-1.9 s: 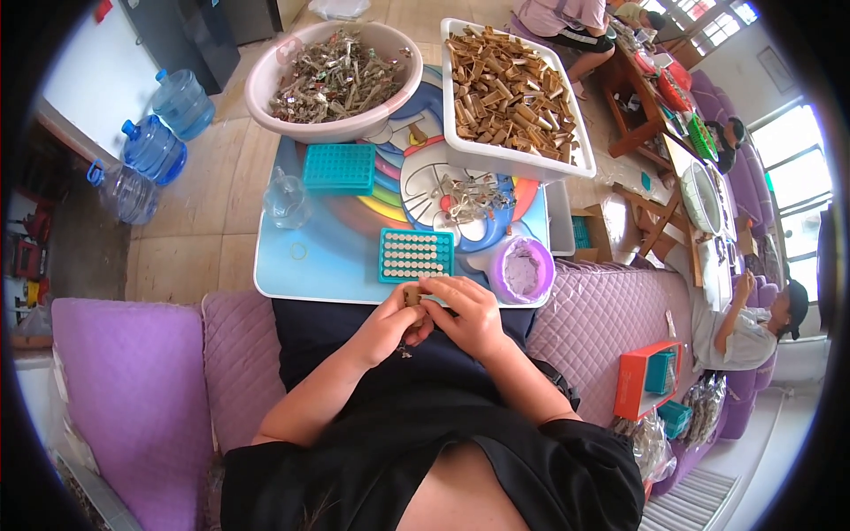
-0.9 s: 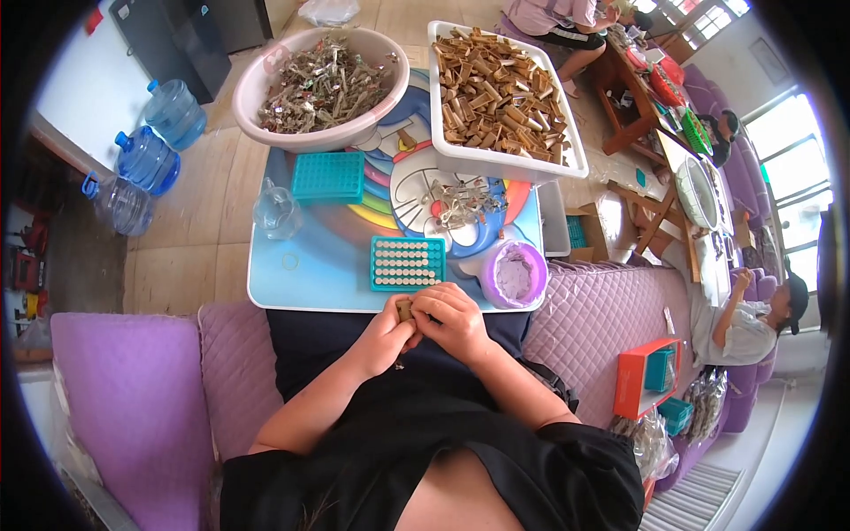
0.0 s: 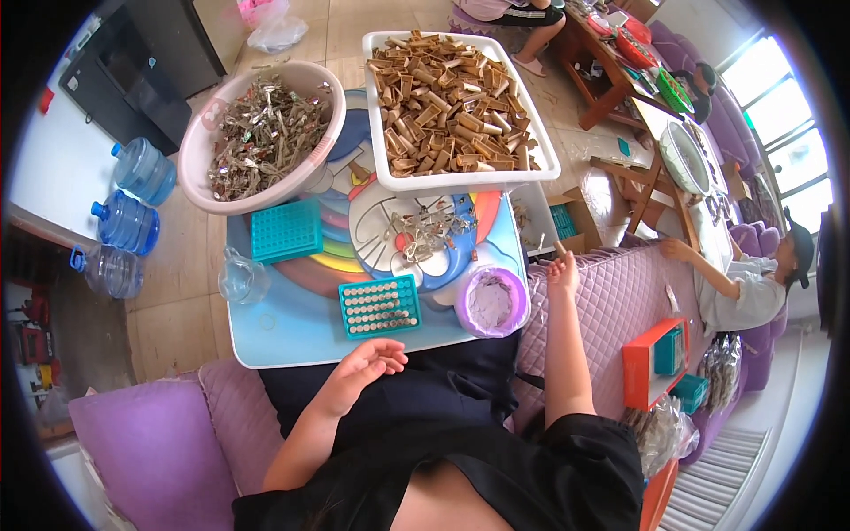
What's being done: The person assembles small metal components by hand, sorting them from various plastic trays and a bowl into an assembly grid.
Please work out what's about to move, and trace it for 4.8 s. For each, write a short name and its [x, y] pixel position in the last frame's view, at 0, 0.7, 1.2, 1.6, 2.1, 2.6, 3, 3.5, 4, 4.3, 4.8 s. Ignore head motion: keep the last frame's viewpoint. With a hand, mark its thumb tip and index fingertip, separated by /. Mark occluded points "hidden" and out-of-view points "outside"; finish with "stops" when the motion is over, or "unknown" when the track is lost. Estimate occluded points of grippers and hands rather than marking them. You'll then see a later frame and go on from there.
brown plastic half shell: hidden hidden [524, 151] [429, 289] [345, 342] [354, 341] [362, 341] [363, 347] [370, 357] [374, 354] [367, 350]
LED wire light component: hidden hidden hidden hidden hidden [460, 210] [466, 211] [405, 334] [396, 351] [393, 374] [392, 372]
left hand: [383, 362]/[400, 344] [387, 357]/[396, 370] [381, 363]/[389, 374] [387, 356]/[399, 331] [345, 345]/[359, 330] [352, 348]/[367, 337] [357, 349]/[370, 340] [396, 350]/[386, 323] [394, 353]/[388, 350] [399, 357]/[398, 351] [387, 347]/[389, 341]
right hand: [569, 248]/[563, 253] [521, 143]/[525, 138] [521, 150]/[525, 145] [449, 296]/[457, 278] [474, 224]/[483, 221] [472, 217]/[477, 219] [468, 198]/[466, 195] [404, 351]/[405, 324] [403, 358]/[399, 342] [406, 353]/[400, 342] [402, 346]/[400, 334]

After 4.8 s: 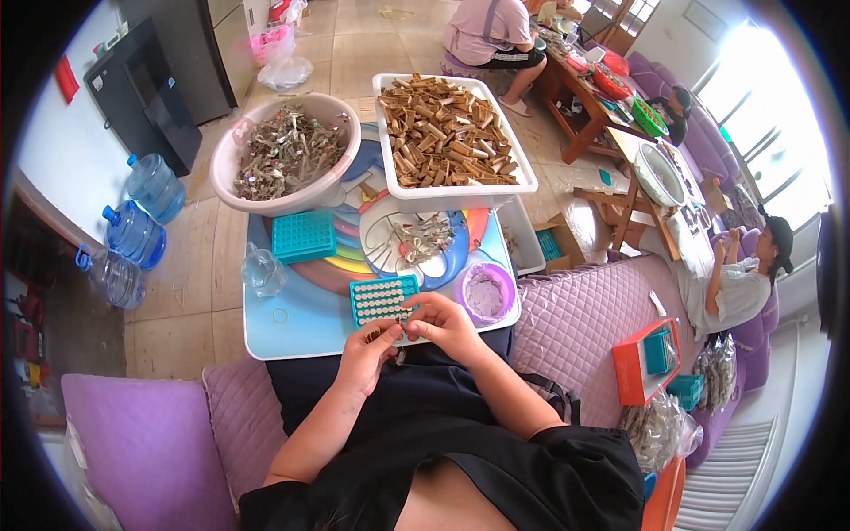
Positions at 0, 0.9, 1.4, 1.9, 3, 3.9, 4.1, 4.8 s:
brown plastic half shell: [377, 333] [392, 329] [395, 329] [398, 332] [405, 333] [387, 325] stops
left hand: [395, 329]/[397, 326] [391, 335]/[397, 317] [398, 341]/[399, 313] [403, 345]/[404, 317] [407, 345]/[408, 316] [375, 321]/[382, 305] [365, 319]/[372, 310] [381, 328]/[378, 314]
right hand: [410, 324]/[408, 316] [407, 337]/[408, 331] [409, 338]/[411, 335] [412, 340]/[414, 337] [415, 340]/[416, 337] [400, 333]/[400, 301] [395, 331]/[393, 307] [397, 333]/[393, 310]

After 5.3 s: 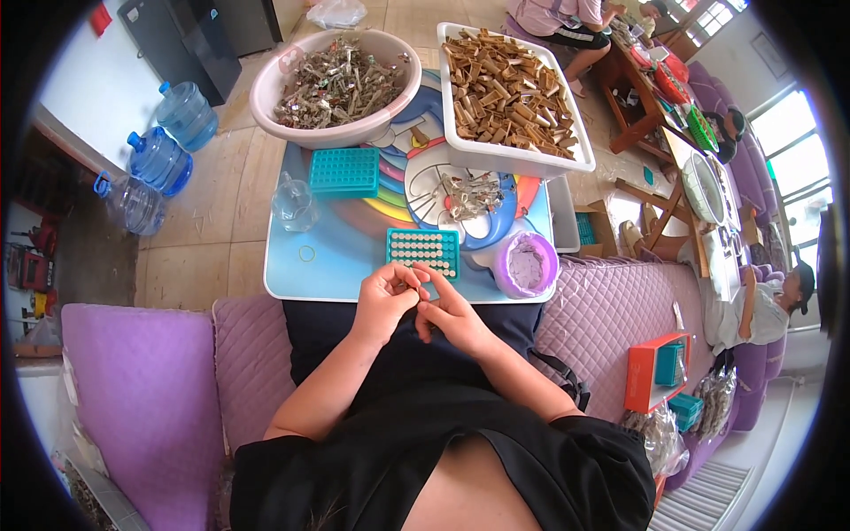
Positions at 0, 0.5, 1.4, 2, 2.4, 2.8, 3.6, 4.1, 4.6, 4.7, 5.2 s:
silver button battery: hidden hidden [438, 239] [417, 261] [415, 268] hidden hidden hidden hidden hidden hidden
silver button battery: hidden hidden hidden hidden hidden hidden hidden [442, 252] [430, 260] [422, 269] [414, 273]
left hand: [415, 288]/[414, 277] [402, 268]/[414, 258] [404, 273]/[415, 263] [406, 270]/[411, 257] [409, 274]/[414, 260] [414, 277]/[418, 263] [410, 278]/[417, 269] [400, 271]/[410, 264] [403, 273]/[411, 265] [406, 274]/[414, 265] [411, 279]/[416, 264]
right hand: [424, 303]/[418, 272] [445, 244]/[446, 230] [441, 241]/[441, 235] [423, 268]/[426, 260] [422, 280]/[423, 269] [424, 282]/[424, 271] [423, 282]/[419, 273] [446, 254]/[448, 246] [436, 261]/[438, 251] [429, 270]/[431, 260] [423, 278]/[424, 269]

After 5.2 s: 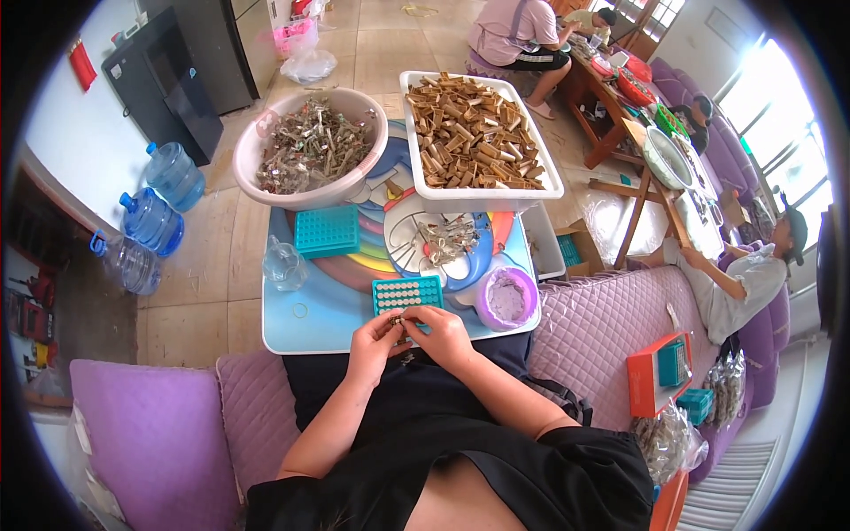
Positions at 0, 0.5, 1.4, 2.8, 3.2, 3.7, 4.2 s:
brown plastic half shell: [401, 329] [388, 331] [413, 326] [396, 315] [392, 318] [387, 314] [382, 314]
LED wire light component: [406, 357] [407, 357] [419, 352] hidden hidden [408, 340] [401, 342]
left hand: [399, 325]/[402, 311] [402, 329]/[401, 312] [407, 332]/[412, 312] [385, 317]/[392, 300] [377, 316]/[385, 300] [374, 314]/[381, 300] [370, 314]/[375, 300]
right hand: [408, 323]/[408, 315] [408, 325]/[407, 318] [421, 324]/[401, 310] [409, 328]/[402, 314] [410, 331]/[395, 318] [457, 209]/[453, 199] [461, 167]/[465, 164]

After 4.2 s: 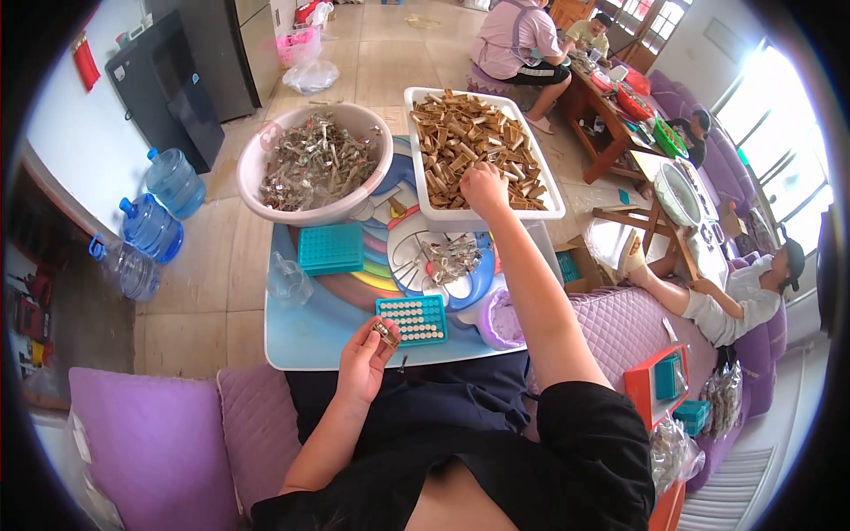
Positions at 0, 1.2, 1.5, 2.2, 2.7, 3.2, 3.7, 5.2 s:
brown plastic half shell: [385, 333] [413, 345] [411, 349] [410, 345] [412, 356] [412, 356] [417, 359] [414, 377]
LED wire light component: [404, 361] [429, 378] [431, 384] [419, 383] hidden hidden hidden [444, 390]
brown plastic half shell cover: [471, 170] [423, 330] [420, 339] [415, 345] [415, 353] [415, 353] [420, 357] [417, 375]
left hand: [373, 333]/[379, 319] [400, 342]/[410, 328] [399, 346]/[412, 333] [404, 348]/[409, 332] [421, 362]/[420, 344] [425, 365]/[421, 345] [425, 367]/[422, 350] [435, 379]/[434, 370]
right hand: [464, 186]/[468, 183] [423, 318]/[418, 322] [434, 345]/[420, 327] [419, 357]/[421, 337] [417, 368]/[415, 348] [429, 372]/[428, 334] [414, 367]/[408, 342] [501, 310]/[498, 301]

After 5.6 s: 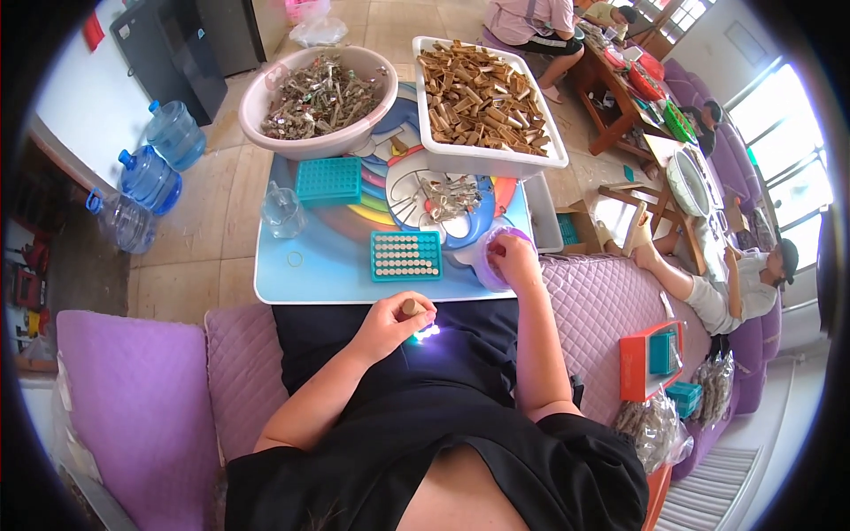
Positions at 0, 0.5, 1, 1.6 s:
LED wire light component: [425, 333] [398, 339] [400, 341] [407, 332]
small clear plastic tab: [493, 247] [493, 251] [423, 297] [420, 299]
left hand: [432, 316]/[431, 315] [410, 298]/[432, 295] [412, 293]/[433, 290] [408, 300]/[426, 295]
right hand: [493, 256]/[494, 246] [497, 260]/[499, 257] [432, 300]/[436, 295] [428, 301]/[432, 294]

